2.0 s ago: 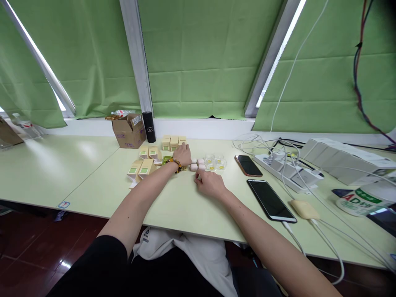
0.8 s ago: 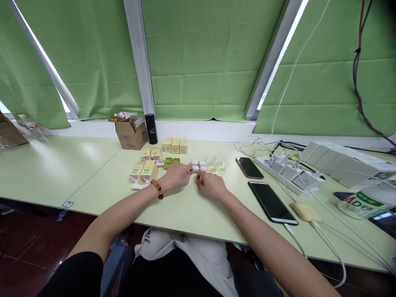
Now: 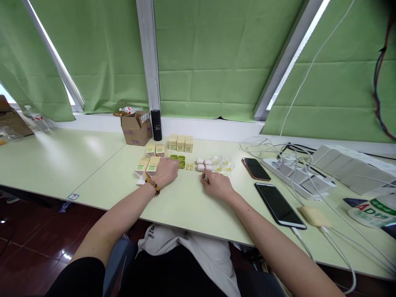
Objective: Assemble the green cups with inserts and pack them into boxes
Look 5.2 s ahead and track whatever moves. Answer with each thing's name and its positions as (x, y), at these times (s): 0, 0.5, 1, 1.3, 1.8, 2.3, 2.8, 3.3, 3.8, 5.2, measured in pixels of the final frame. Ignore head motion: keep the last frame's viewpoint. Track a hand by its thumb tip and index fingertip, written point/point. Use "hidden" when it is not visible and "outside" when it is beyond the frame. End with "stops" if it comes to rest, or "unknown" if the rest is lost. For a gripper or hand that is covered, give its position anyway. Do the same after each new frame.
green plastic cup: (182, 164) (183, 163) (200, 169) (199, 167) (200, 169) (198, 171) (188, 160) (189, 160) (189, 160) (197, 169)
left hand: (178, 167)/(178, 168) (173, 169)/(178, 173) (195, 175)/(195, 177) (197, 171)/(195, 171) (196, 171)/(195, 169) (190, 172)/(203, 169) (190, 162)/(188, 151) (190, 162)/(189, 154) (189, 160)/(189, 154) (196, 171)/(200, 165)
right hand: (205, 180)/(204, 179) (204, 180)/(204, 179) (205, 175)/(204, 166) (201, 174)/(204, 160) (199, 175)/(201, 164) (197, 176)/(197, 165) (196, 178)/(192, 171) (192, 179)/(189, 173) (195, 179)/(190, 182) (202, 172)/(200, 171)

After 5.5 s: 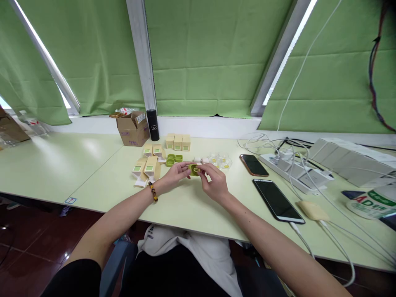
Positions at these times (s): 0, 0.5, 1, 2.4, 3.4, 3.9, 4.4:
small yellow ring stem: (196, 169) (195, 170) hidden (190, 164) (190, 164) (193, 165) (194, 167)
left hand: (193, 172)/(198, 165) (195, 174)/(197, 166) (196, 175)/(198, 166) (192, 167)/(190, 161) (189, 164)/(186, 166) (185, 165)/(185, 160) (193, 173)/(196, 161)
right hand: (200, 171)/(195, 169) (200, 172)/(196, 172) (200, 171)/(195, 172) (196, 172)/(196, 163) (196, 171)/(197, 162) (200, 170)/(198, 159) (196, 173)/(195, 166)

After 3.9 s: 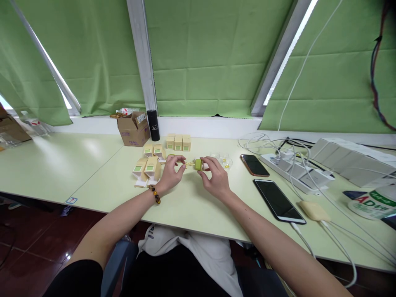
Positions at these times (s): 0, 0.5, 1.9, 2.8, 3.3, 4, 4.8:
green plastic cup: (198, 165) (195, 168) (194, 167) (195, 166) (193, 170) (188, 161) (187, 160)
small yellow ring stem: (193, 165) (194, 168) hidden (190, 166) (190, 170) (184, 161) hidden
left hand: (185, 165)/(186, 160) (194, 173)/(196, 161) (192, 172)/(195, 161) (192, 169)/(191, 164) (187, 164)/(189, 176) (189, 166)/(188, 155) (189, 165)/(188, 154)
right hand: (200, 170)/(199, 159) (197, 173)/(195, 166) (198, 174)/(192, 170) (197, 175)/(199, 159) (196, 174)/(194, 163) (205, 166)/(203, 159) (205, 163)/(206, 159)

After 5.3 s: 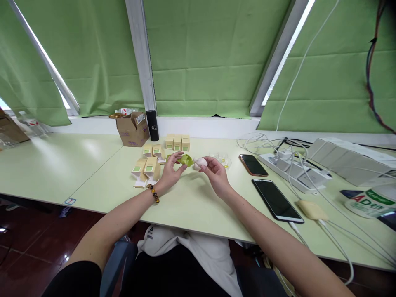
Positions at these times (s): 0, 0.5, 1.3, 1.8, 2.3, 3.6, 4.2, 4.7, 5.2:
green plastic cup: (186, 160) (189, 163) (191, 166) (191, 167) (192, 167) (197, 163) (191, 163) (191, 166) (190, 166)
white insert: (202, 163) (201, 164) (197, 167) (197, 167) (197, 168) (200, 167) (197, 166) stops
left hand: (188, 164)/(184, 153) (187, 163)/(187, 156) (190, 167)/(190, 160) (191, 167)/(190, 161) (193, 169)/(191, 163) (200, 171)/(199, 153) (198, 167)/(197, 159) (197, 167)/(200, 167) (199, 166)/(199, 163)
right hand: (201, 165)/(202, 159) (199, 167)/(203, 158) (196, 167)/(196, 162) (196, 167)/(195, 164) (197, 166)/(194, 162) (200, 163)/(200, 163) (195, 170)/(197, 161) (197, 172)/(192, 163) (198, 172)/(192, 163)

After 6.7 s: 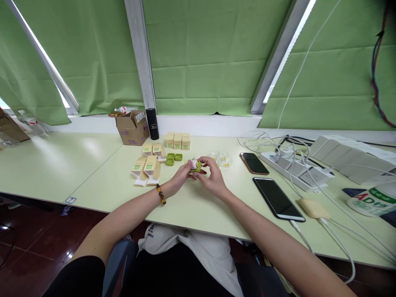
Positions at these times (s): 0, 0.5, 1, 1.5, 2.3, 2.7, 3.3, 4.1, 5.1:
green plastic cup: (199, 166) (200, 166) (195, 166) (189, 159) (183, 155) (183, 155) (188, 157) (194, 164) (196, 164)
small yellow ring stem: hidden (203, 162) (190, 164) (185, 160) (179, 155) (179, 154) (184, 154) (190, 161) (195, 159)
clear plastic cover: hidden hidden hidden (225, 164) (209, 165) (204, 164) (200, 168) (201, 169) (197, 171)
left hand: (192, 160)/(203, 167) (194, 172)/(195, 156) (201, 173)/(199, 162) (195, 165)/(192, 157) (190, 159)/(186, 155) (190, 159)/(186, 153) (193, 164)/(188, 151) (198, 173)/(194, 159) (198, 173)/(192, 160)
right hand: (195, 172)/(197, 162) (198, 168)/(198, 158) (204, 161)/(202, 156) (232, 167)/(229, 165) (214, 158)/(214, 165) (212, 161)/(206, 156) (198, 168)/(198, 161) (202, 166)/(197, 166) (203, 165)/(196, 167)

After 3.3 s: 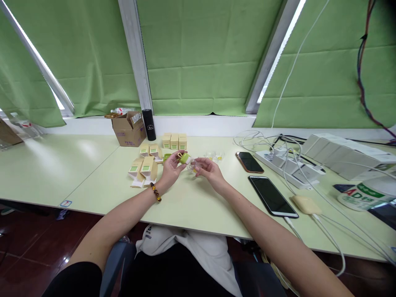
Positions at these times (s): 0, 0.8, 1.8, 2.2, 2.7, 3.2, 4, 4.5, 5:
green plastic cup: (184, 158) (191, 164) (192, 164) (195, 165) (194, 162) (191, 161) (191, 163) (197, 160) (195, 164)
small yellow ring stem: (180, 154) (186, 161) (191, 159) (195, 158) (194, 156) (191, 155) (189, 157) (195, 154) hidden
left hand: (189, 164)/(185, 151) (195, 173)/(190, 159) (194, 173)/(189, 161) (192, 165)/(190, 157) (196, 169)/(191, 159) (191, 164)/(189, 157) stops

